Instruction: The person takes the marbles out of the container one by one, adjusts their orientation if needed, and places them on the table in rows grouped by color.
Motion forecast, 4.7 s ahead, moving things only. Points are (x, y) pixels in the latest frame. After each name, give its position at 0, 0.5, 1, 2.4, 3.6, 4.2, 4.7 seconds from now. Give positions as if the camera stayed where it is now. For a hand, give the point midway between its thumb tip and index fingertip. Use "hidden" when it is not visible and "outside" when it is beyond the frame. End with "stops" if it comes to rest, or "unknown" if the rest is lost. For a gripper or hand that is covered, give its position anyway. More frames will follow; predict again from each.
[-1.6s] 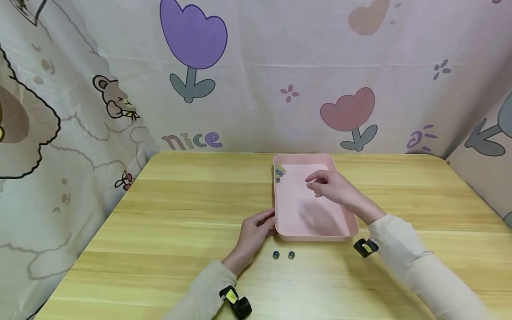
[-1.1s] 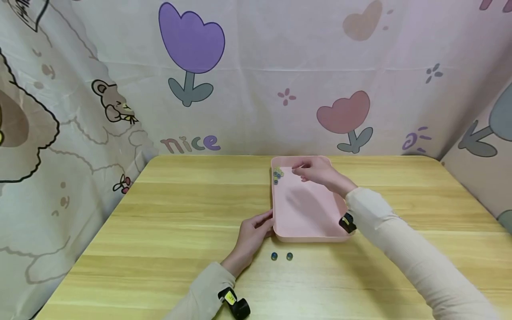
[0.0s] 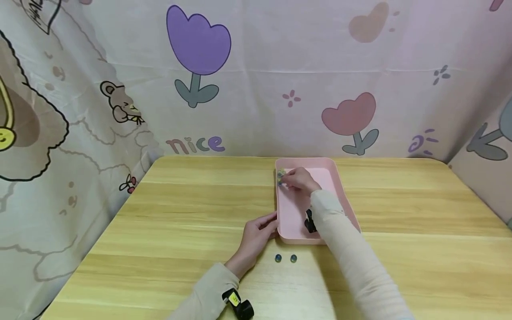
dark blue-green glass marble: (280, 184) (280, 184) (279, 186) (281, 184) (288, 170) (294, 171) (298, 174)
right hand: (278, 182) (277, 185) (276, 187) (276, 184) (282, 171) (287, 173) (292, 178)

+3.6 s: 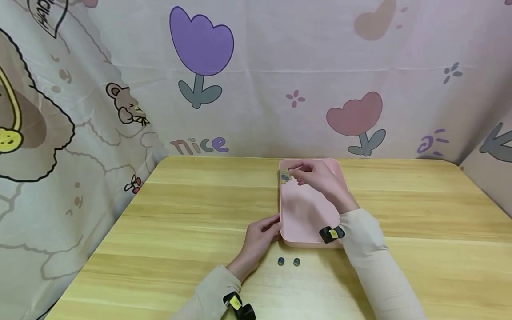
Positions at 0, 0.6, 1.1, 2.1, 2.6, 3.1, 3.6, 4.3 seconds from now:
dark blue-green glass marble: (290, 172) (296, 173) (300, 176) (306, 198) (311, 221) (313, 233) (311, 245) (312, 257)
right hand: (285, 173) (291, 174) (295, 179) (301, 202) (306, 226) (308, 239) (307, 250) (306, 263)

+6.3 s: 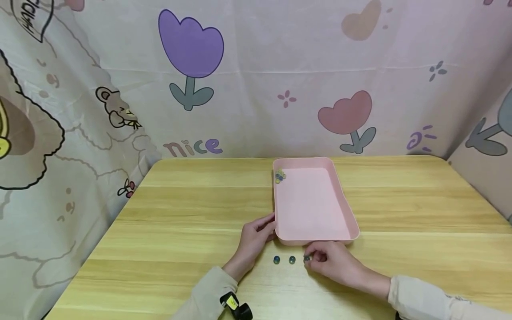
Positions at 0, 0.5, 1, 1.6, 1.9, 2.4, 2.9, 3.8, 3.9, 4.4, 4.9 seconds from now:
right hand: (301, 265) (301, 264) (304, 264) (310, 244) (306, 222) (311, 203) (318, 205) (304, 175) (298, 171) (281, 172) (279, 177)

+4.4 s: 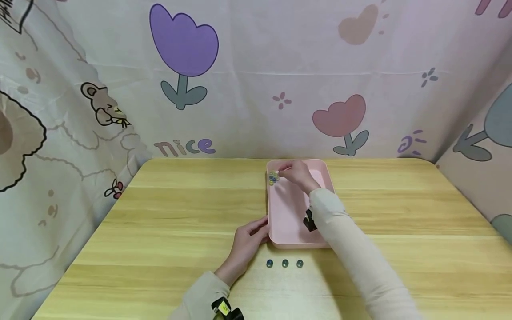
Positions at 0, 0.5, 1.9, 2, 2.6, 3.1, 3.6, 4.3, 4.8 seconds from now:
dark blue-green glass marble: (274, 180) (274, 180) (274, 180) (275, 179) (277, 172) (279, 172) (282, 176) (286, 178) (291, 177)
right hand: (275, 174) (272, 179) (270, 183) (270, 182) (272, 172) (273, 173) (277, 179) (280, 182) (286, 181)

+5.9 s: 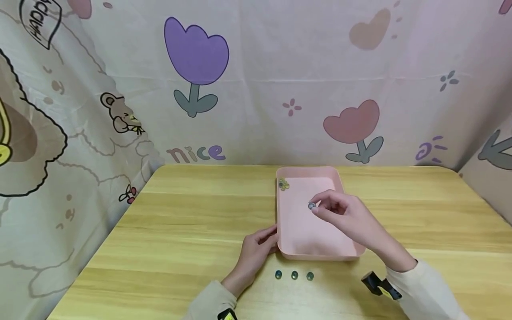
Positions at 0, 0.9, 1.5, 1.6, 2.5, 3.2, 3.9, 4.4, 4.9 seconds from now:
dark blue-green glass marble: (312, 205) (311, 221) (315, 231) (315, 232) (314, 244) (318, 247) (320, 256) (325, 263) (328, 273)
right hand: (308, 210) (306, 226) (310, 237) (309, 238) (309, 249) (314, 253) (317, 263) (321, 270) (327, 282)

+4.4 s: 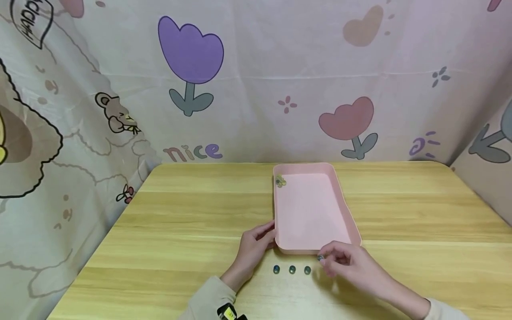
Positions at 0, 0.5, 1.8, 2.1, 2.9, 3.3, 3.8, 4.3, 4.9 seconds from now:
dark blue-green glass marble: (321, 258) (324, 267) (322, 268) (322, 268) (321, 270) stops
right hand: (317, 264) (324, 275) (317, 276) (316, 275) (314, 275) (315, 276) (318, 278) (330, 276) (336, 230)

